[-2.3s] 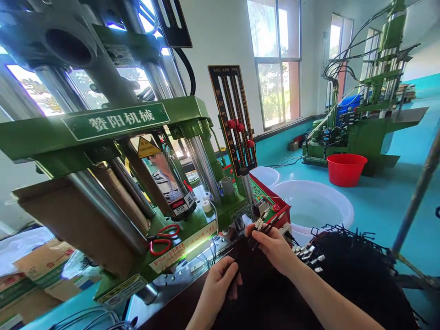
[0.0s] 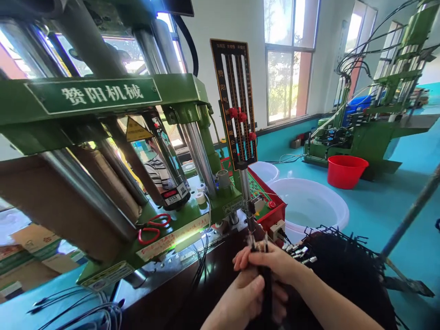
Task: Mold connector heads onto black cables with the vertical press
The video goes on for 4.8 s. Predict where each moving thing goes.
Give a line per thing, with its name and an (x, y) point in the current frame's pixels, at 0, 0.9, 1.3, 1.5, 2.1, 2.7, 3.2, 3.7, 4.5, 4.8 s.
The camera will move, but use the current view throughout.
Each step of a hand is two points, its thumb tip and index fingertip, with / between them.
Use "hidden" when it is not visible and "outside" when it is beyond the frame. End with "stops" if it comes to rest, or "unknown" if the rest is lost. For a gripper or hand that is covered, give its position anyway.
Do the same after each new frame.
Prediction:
bunch of black cables with metal plugs: (261, 261) (247, 295) (225, 298) (224, 300) (245, 293) (245, 294) (239, 292) (233, 288) (235, 287) (228, 291)
long metal fixture bar: (222, 232) (222, 232) (226, 228) (224, 254) (243, 263) (239, 261) (242, 259) (239, 260) (238, 264) (244, 258)
left hand: (262, 271)/(274, 278) (248, 270)/(258, 279) (228, 285)/(236, 297) (226, 283)/(234, 293) (257, 289)/(256, 296) (256, 291)/(254, 297) (251, 278)/(249, 290) (237, 275)/(237, 281) (242, 273)/(239, 283) (219, 264)/(223, 273)
right hand: (251, 255)/(245, 265) (224, 274)/(215, 270) (234, 236)/(227, 234) (242, 256)/(238, 257) (258, 270)/(251, 262) (255, 281)/(249, 267) (260, 276)/(254, 263) (258, 279)/(253, 265) (257, 283)/(251, 267) (262, 275)/(255, 262)

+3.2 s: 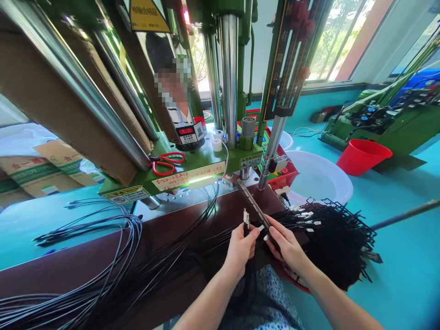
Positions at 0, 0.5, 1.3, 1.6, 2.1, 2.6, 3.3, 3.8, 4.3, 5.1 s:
bunch of black cables with metal plugs: (247, 233) (242, 229) (243, 229) (237, 230) (246, 233) (245, 235) (247, 236) (244, 238) (240, 237) (240, 239)
long metal fixture bar: (256, 209) (253, 209) (251, 213) (258, 209) (253, 213) (249, 217) (250, 215) (247, 219) stops
left hand: (262, 226)/(256, 233) (249, 220)/(245, 224) (253, 220)/(248, 226) (233, 208)/(234, 216) (249, 217)/(243, 225) (245, 217)/(242, 225) (237, 222)/(236, 232) (231, 218)/(231, 232) (230, 216)/(227, 233) (229, 215)/(227, 228)
right hand: (269, 226)/(262, 215) (267, 228)/(260, 216) (265, 230)/(258, 217) (271, 226)/(263, 215) (268, 229)/(260, 217) (264, 233)/(256, 220) (267, 230)/(258, 219) (263, 233)/(255, 222) (265, 234)/(255, 224) (261, 236)/(254, 225)

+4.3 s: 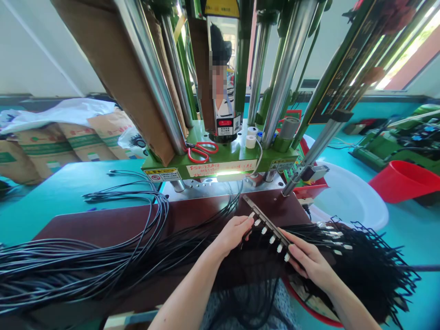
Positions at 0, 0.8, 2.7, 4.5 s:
bunch of black cables with metal plugs: (260, 240) (259, 242) (262, 230) (262, 230)
right hand: (290, 245)/(277, 231) (285, 246)/(275, 232) (285, 214)/(284, 215) (264, 196)/(258, 182)

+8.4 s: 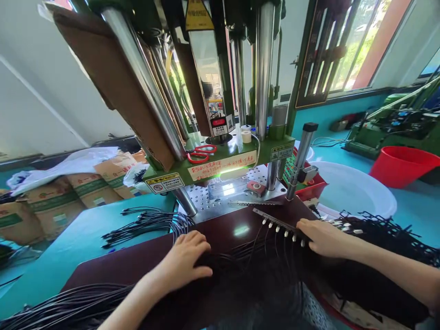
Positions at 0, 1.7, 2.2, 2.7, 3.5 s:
bunch of black cables with metal plugs: (276, 238) (240, 202) (240, 201) (241, 204) (242, 207)
long metal fixture bar: (280, 223) (240, 185) hidden hidden hidden
left hand: (207, 262)/(208, 250) (226, 190)/(226, 190) (219, 192)/(218, 185) (223, 187)/(220, 185) (229, 185)/(231, 185)

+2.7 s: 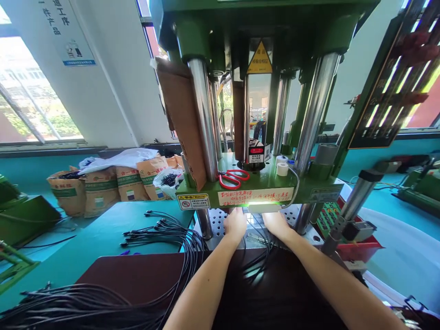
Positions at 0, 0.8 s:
left hand: (244, 215)/(241, 211) (251, 214)/(252, 214)

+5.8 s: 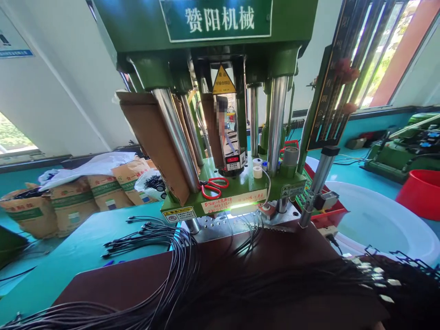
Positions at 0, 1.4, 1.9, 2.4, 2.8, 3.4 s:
bunch of black cables with metal plugs: hidden hidden (313, 261) (331, 255) (326, 252) (348, 258)

